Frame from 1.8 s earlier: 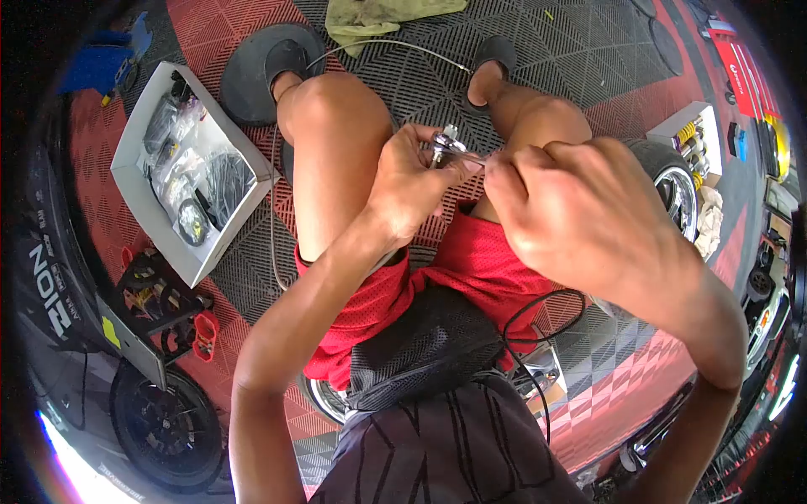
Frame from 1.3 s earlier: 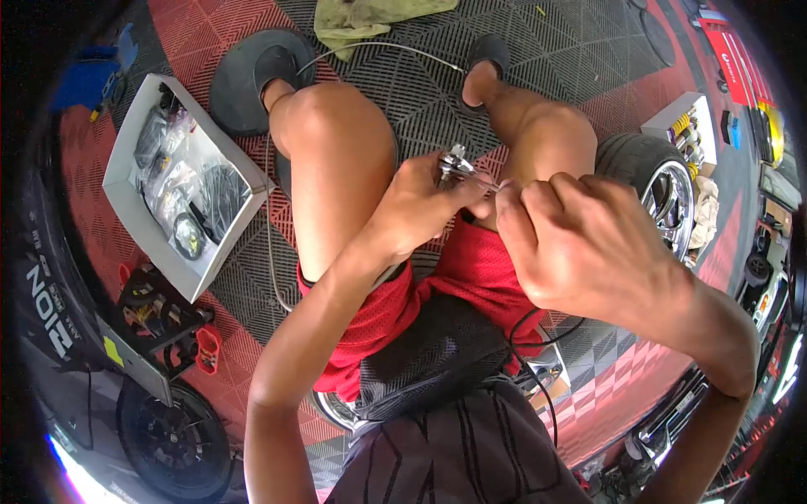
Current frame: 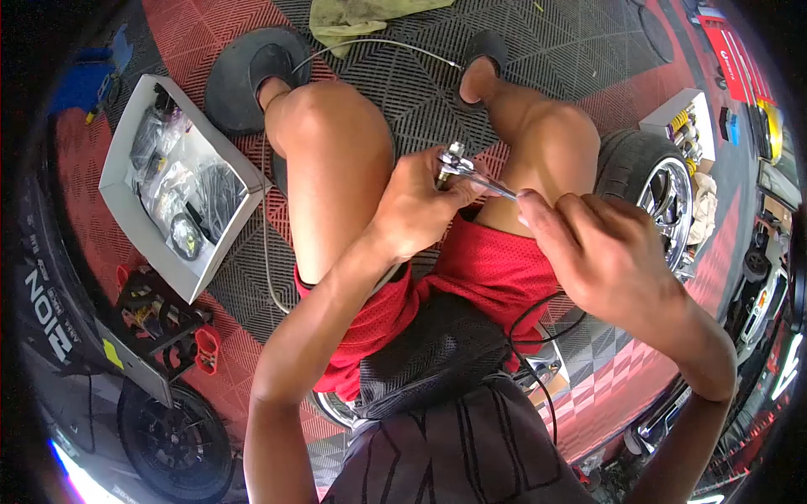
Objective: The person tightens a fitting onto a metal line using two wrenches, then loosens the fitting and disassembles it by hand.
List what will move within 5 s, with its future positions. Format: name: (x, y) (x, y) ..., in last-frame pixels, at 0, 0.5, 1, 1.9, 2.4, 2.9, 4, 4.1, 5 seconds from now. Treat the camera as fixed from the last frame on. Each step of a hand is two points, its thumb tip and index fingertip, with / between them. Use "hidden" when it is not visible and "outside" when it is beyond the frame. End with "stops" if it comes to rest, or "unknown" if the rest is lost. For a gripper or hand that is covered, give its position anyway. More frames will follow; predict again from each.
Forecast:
braided metal line with fitting: (265, 246) (256, 257) (250, 264) (258, 263) (258, 263) (340, 307) outside outside (242, 234)
silver combination wrench: (511, 194) (503, 193) hidden hidden hidden hidden hidden hidden (464, 278)
silver combination wrench: hidden hidden hidden hidden hidden (600, 218) (610, 222) (595, 221) (527, 188)
left hand: (477, 179)/(476, 175) (484, 183)/(474, 188) (464, 184)/(463, 183) (470, 208)/(463, 184) (471, 218)/(469, 193) (754, 280)/(755, 255) (754, 263)/(762, 245) (740, 256)/(749, 240) (486, 253)/(505, 184)
right hand: (548, 235)/(541, 201) (548, 221)/(533, 191) (506, 195)/(518, 183) (409, 202)/(426, 201) (454, 227)/(466, 217) (639, 105)/(671, 97) (438, 240)/(457, 231) (466, 237)/(482, 230) (466, 335)/(480, 311)

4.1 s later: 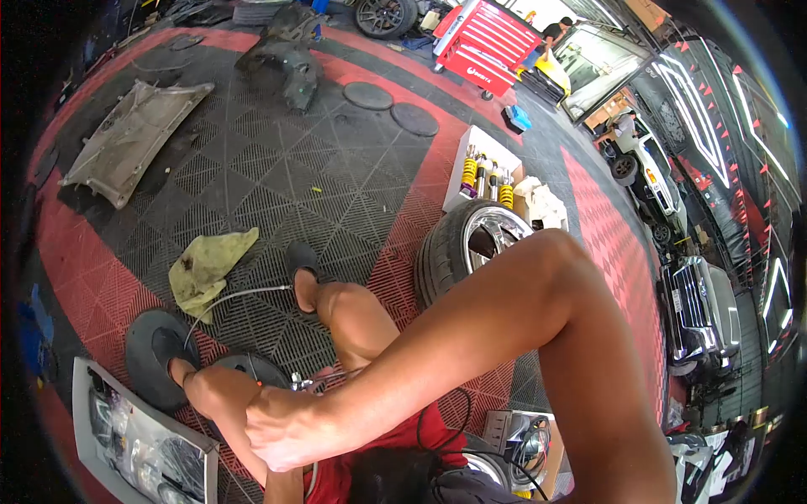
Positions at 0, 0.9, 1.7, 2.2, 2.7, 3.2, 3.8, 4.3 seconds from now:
braided metal line with fitting: (202, 315) (212, 463) (222, 469) (225, 489) (233, 501) (233, 501) (239, 503) (238, 496)
silver combination wrench: hidden (291, 433) (289, 420) (281, 413) (283, 420) (290, 425) (303, 414) (296, 416)
silver combination wrench: (325, 377) (317, 374) (307, 376) (300, 381) (304, 385) (302, 392) (299, 390) (294, 388)
left hand: (442, 293)/(459, 264) (324, 417)/(308, 379) (308, 405)/(296, 371) (267, 404)/(294, 381) (272, 376)/(315, 376) (259, 378)/(309, 386) (269, 380)/(307, 381) (276, 397)/(299, 379)
right hand: (311, 415)/(316, 407) (309, 455)/(301, 442) (307, 439)/(311, 431) (305, 417)/(299, 411) (305, 424)/(291, 414) (312, 429)/(299, 420) (327, 412)/(308, 400) (329, 418)/(304, 405)

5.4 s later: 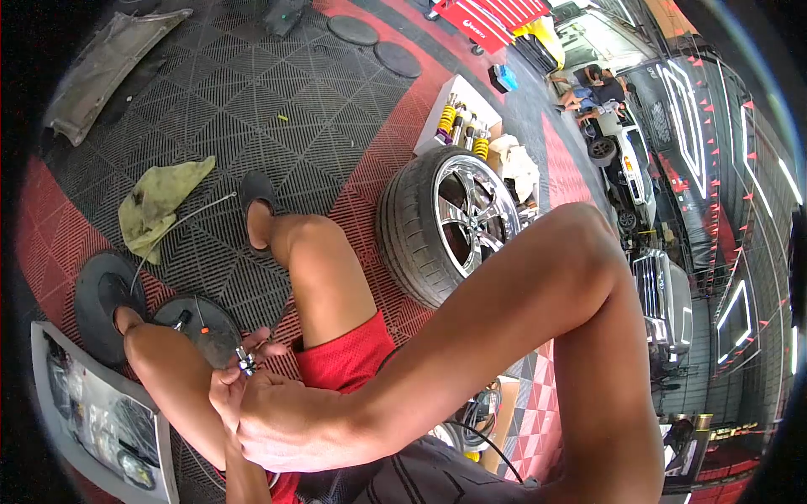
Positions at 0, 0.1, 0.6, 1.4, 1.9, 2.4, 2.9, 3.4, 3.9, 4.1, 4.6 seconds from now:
braided metal line with fitting: (208, 472) (206, 472) (189, 223) (184, 469) (187, 474) stops
silver combination wrench: hidden hidden hidden (263, 385) (259, 378) (255, 386) (252, 385) (265, 389) (269, 394) stops
silver combination wrench: hidden hidden hidden hidden (247, 347) hidden hidden hidden hidden hidden (234, 357)
left hand: (227, 361)/(255, 333) (234, 363)/(264, 338) (237, 359)/(254, 339) (246, 349)/(265, 351) (230, 341)/(256, 347) (234, 349)/(256, 350) (243, 350)/(262, 357) (238, 349)/(261, 363) (255, 348)/(263, 370) (260, 361)/(265, 373) (261, 367)/(273, 370)
right hand: (318, 342)/(326, 331) (324, 341)/(333, 330) (319, 364)/(328, 356) (308, 406)/(282, 384) (299, 392)/(280, 374) (293, 394)/(274, 379) (295, 393)/(272, 378) (299, 402)/(280, 379) (301, 404)/(285, 386) (294, 395)/(287, 386) (292, 392)/(292, 391)

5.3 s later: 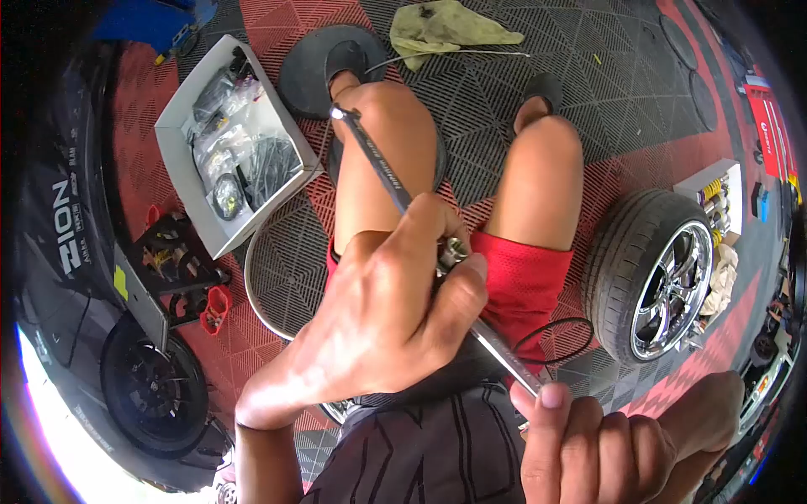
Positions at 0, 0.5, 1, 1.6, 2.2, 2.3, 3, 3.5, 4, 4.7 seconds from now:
braided metal line with fitting: (247, 271) (264, 259) (274, 252) (289, 249) (322, 233) (332, 234) (324, 225) (286, 239) (286, 248) (242, 273)
silver combination wrench: (514, 367) (523, 268) (523, 267) (524, 246) (553, 239) (564, 236) (537, 235) (520, 224) (520, 216) (428, 157)
silver combination wrench: (385, 174) (386, 174) (387, 165) (391, 156) (409, 145) (418, 151) (399, 143) (381, 146) (394, 154) (327, 158)
left hand: (469, 260)/(457, 254) (465, 195)/(467, 217) (463, 198)/(467, 220) (462, 172)/(473, 194) (481, 148)/(493, 183) (490, 151)/(501, 190) (465, 145)/(485, 176) (436, 217)/(460, 159) (379, 163)/(375, 130) (330, 164)/(302, 163)
right hand: (536, 380)/(561, 375) (555, 290)/(567, 274) (548, 294)/(572, 278) (560, 277)/(573, 257) (579, 267)/(601, 243) (590, 265)/(606, 240) (586, 278)/(591, 241) (573, 275)/(568, 234) (579, 262)/(571, 219) (464, 170)/(473, 161)

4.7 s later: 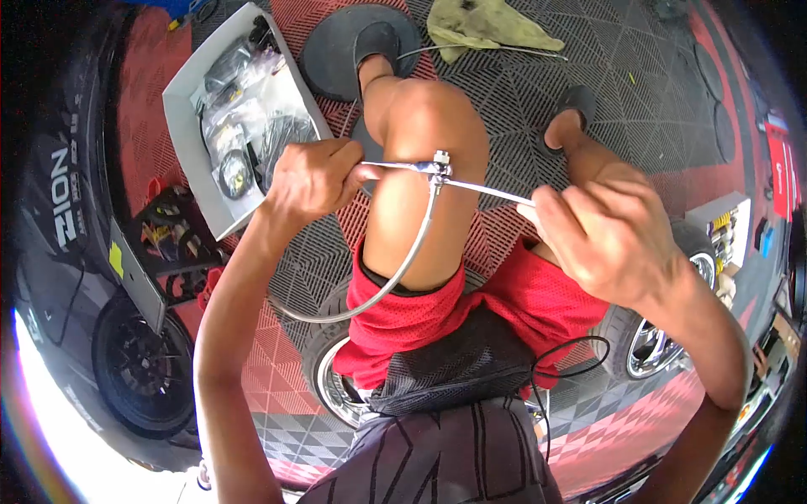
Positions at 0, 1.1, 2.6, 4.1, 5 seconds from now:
right hand: (551, 222)/(563, 215) (538, 211)/(549, 193) (558, 232)/(553, 205) (561, 227)/(556, 197) (549, 208)/(552, 187)

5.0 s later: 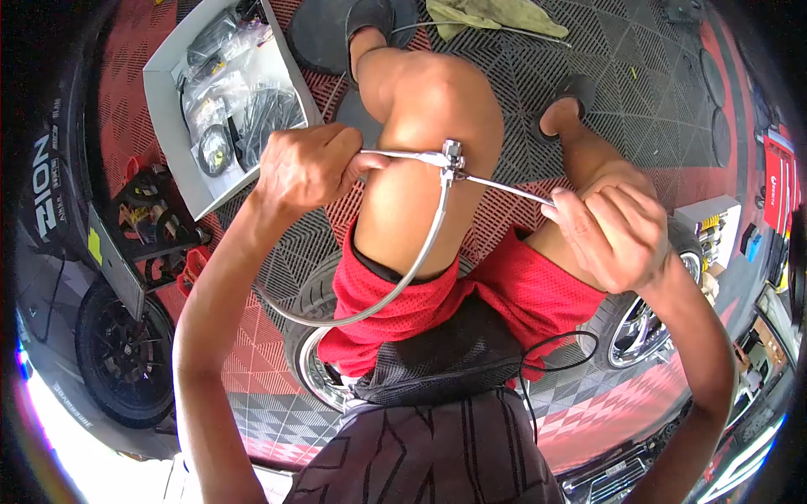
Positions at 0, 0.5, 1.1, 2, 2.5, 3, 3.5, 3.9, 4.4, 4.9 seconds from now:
braided metal line with fitting: (267, 300) (265, 303) (257, 302) (265, 300) (266, 303) (260, 315) (256, 304) (261, 300) stops
right hand: (559, 210)/(567, 190) (556, 205)/(561, 182) (567, 221)/(568, 193) (566, 213)/(578, 196) (559, 207)/(577, 197) (558, 202)/(569, 186) (567, 214)/(574, 201) (564, 214)/(581, 202) (566, 204)/(582, 194) (551, 195)/(572, 190)

